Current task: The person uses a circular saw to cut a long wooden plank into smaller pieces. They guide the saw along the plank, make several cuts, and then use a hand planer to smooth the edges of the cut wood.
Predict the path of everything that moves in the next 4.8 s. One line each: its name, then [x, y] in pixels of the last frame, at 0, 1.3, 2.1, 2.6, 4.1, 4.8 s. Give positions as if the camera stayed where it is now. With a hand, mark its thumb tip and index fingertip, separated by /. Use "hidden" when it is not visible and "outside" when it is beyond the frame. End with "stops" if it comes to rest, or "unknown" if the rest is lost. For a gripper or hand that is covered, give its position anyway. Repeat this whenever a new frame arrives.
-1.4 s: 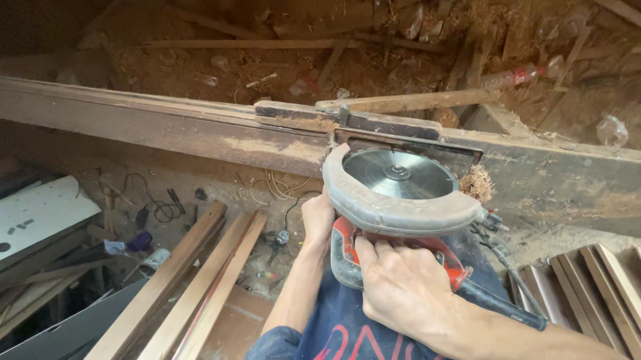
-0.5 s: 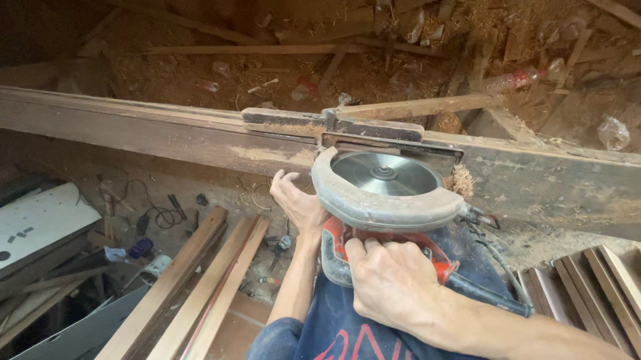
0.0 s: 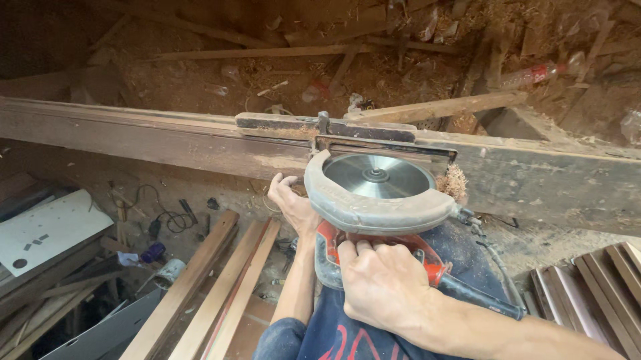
red and grey circular saw: [379, 205] [295, 197] [272, 206] [244, 217] [237, 200] [229, 204]
left hand: [319, 181]/[293, 178] [267, 178]/[241, 185] [244, 188]/[234, 184] [224, 185]/[211, 182] [199, 186]/[187, 184] [200, 189]/[184, 188]
right hand: [358, 277]/[358, 259] [288, 255]/[290, 225] [271, 251]/[275, 227] [232, 275]/[228, 254] [248, 235]/[250, 213] [231, 245]/[231, 230]

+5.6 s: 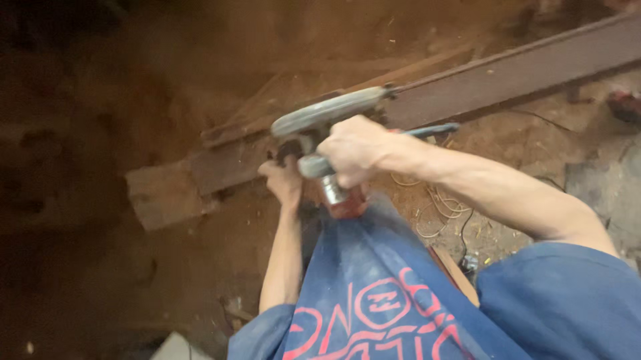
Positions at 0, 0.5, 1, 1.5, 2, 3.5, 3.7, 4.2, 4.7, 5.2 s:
red and grey circular saw: [325, 140] [323, 137] [327, 139] [370, 144] [514, 157] [507, 159] [503, 151] [497, 152] [527, 170] outside
long brown wooden plank: [471, 88] [471, 88] [471, 88] [471, 88] [471, 88] [471, 88] [471, 88] [521, 89] [580, 36] outside
left hand: [289, 154]/[274, 162] [290, 153]/[268, 162] [285, 153]/[264, 163] [292, 156]/[262, 158] [388, 126]/[381, 106] [336, 21]/outside [355, 108]/[347, 79] [300, 168]/[315, 119] [410, 141]/[411, 85] [544, 155]/[522, 106]
right hand: [349, 175]/[344, 164] [346, 171]/[343, 160] [360, 169]/[352, 158] [417, 176]/[400, 155] [499, 199]/[511, 169] [483, 195]/[502, 172] [487, 190]/[505, 166] [484, 196]/[497, 171] [502, 209]/[521, 190] [625, 230]/[627, 229]

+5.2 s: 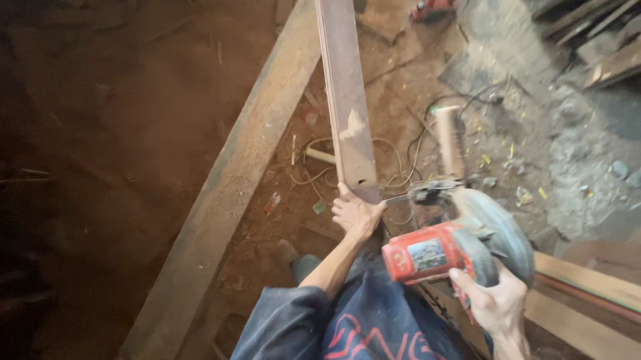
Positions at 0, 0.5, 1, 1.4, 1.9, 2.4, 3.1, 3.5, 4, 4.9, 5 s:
red and grey circular saw: [461, 240] [526, 135] [538, 97] [533, 57] outside outside outside outside outside outside outside
long brown wooden plank: [343, 65] [412, 32] outside outside [321, 40] [337, 58] [345, 116] [341, 102] [350, 106] [337, 141] [332, 139]
left hand: [385, 204]/[335, 185] [440, 83]/[423, 95] [422, 45]/outside [423, 30]/outside [385, 18]/outside [382, 32]/outside [391, 69]/[356, 34] [377, 74]/[341, 39] [384, 83]/[349, 57] [367, 139]/[330, 122] [362, 135]/[323, 128]
right hand: [456, 274]/[463, 262] [515, 158]/[526, 153] [522, 121]/[534, 111] [519, 81]/[533, 70] outside outside outside outside outside outside outside

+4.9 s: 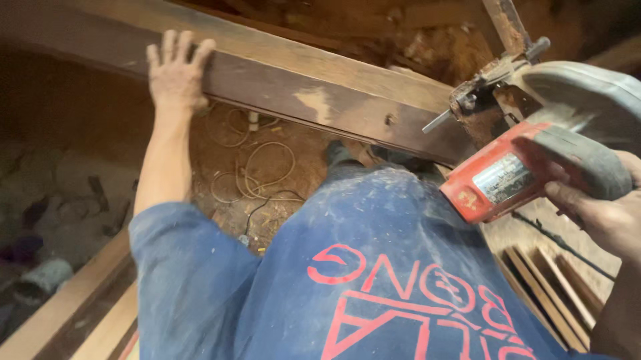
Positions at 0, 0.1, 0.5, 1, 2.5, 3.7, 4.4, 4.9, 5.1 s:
red and grey circular saw: [541, 135] [554, 147] [505, 171] [428, 130] [384, 113] [387, 98] [382, 94] [364, 100] [370, 106]
long brown wooden plank: [130, 50] [133, 39] [236, 63] stops
left hand: [203, 106]/[208, 43] [207, 97]/[193, 32] [324, 142]/[316, 132] [378, 111]/[353, 127] [334, 101]/[309, 106] [335, 86]/[319, 104] [332, 86]/[312, 100] [321, 90]/[295, 101] [321, 93]/[299, 105]
right hand: [547, 190]/[551, 183] [559, 197]/[568, 183] [493, 212]/[503, 177] [435, 178]/[427, 147] [392, 167]/[391, 152] [380, 136]/[388, 115] [382, 132]/[387, 115] [369, 136]/[375, 123] [372, 139]/[376, 128]

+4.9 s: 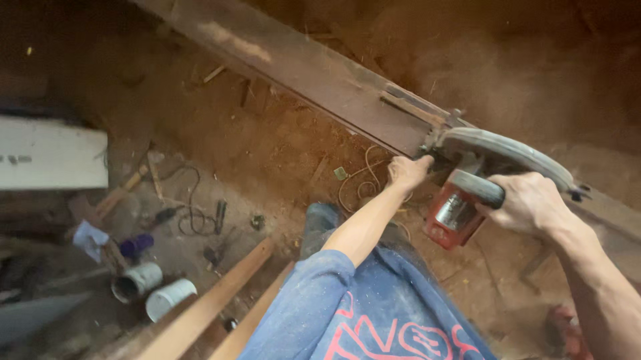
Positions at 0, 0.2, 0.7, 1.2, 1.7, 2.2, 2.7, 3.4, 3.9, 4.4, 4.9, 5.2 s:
red and grey circular saw: [476, 175] [481, 181] [476, 179] [468, 181] [451, 179] [411, 185] [402, 169] [421, 176] [466, 198] [462, 196] [438, 182] [438, 176]
long brown wooden plank: [401, 130] [401, 130] [401, 130] [401, 130] [401, 130] [401, 130] [506, 217] [536, 232] [545, 256] stops
left hand: [431, 159]/[403, 164] [430, 162]/[405, 169] [426, 161]/[413, 177] [420, 158]/[409, 172] [411, 163]/[398, 160] [381, 162]/[375, 173] [362, 151]/[347, 162] [378, 155]/[361, 164] [414, 164]/[396, 177] [412, 163]/[396, 178] [390, 148]/[375, 159] [387, 142]/[378, 152]
right hand: [479, 206]/[486, 196] [482, 209]/[487, 200] [485, 220]/[493, 209] [478, 225]/[488, 215] [465, 227]/[473, 214] [577, 254]/[593, 236] [508, 253]/[517, 204] [532, 246]/[550, 209] [440, 215]/[467, 200] [433, 211]/[453, 201] [414, 198]/[434, 199] [412, 194]/[428, 193]

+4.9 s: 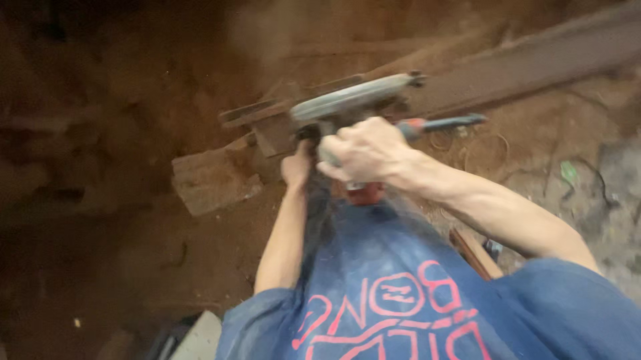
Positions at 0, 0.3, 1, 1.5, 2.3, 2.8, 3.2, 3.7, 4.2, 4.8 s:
red and grey circular saw: [351, 130] [344, 127] [342, 127] [392, 122] [608, 156] [601, 158] [584, 161] [559, 152] [571, 143] [619, 147]
thin wooden offcut strip: hidden [563, 47] [563, 47] [563, 47] outside [613, 56] [602, 62] [612, 40] outside hidden
left hand: [307, 140]/[311, 157] [297, 141]/[304, 151] [304, 145]/[307, 152] [314, 130]/[297, 141] [393, 101]/[388, 91] [413, 93]/[409, 92] [430, 93]/[423, 88] [436, 77]/[428, 74] outside [497, 76]/[487, 84]
right hand: [323, 168]/[340, 152] [316, 168]/[330, 153] [324, 168]/[333, 152] [434, 161]/[423, 136] [597, 178]/[603, 166] [584, 184]/[593, 166] [560, 185]/[572, 166] [556, 174]/[558, 166] [564, 161]/[568, 158] [612, 155]/[618, 153]

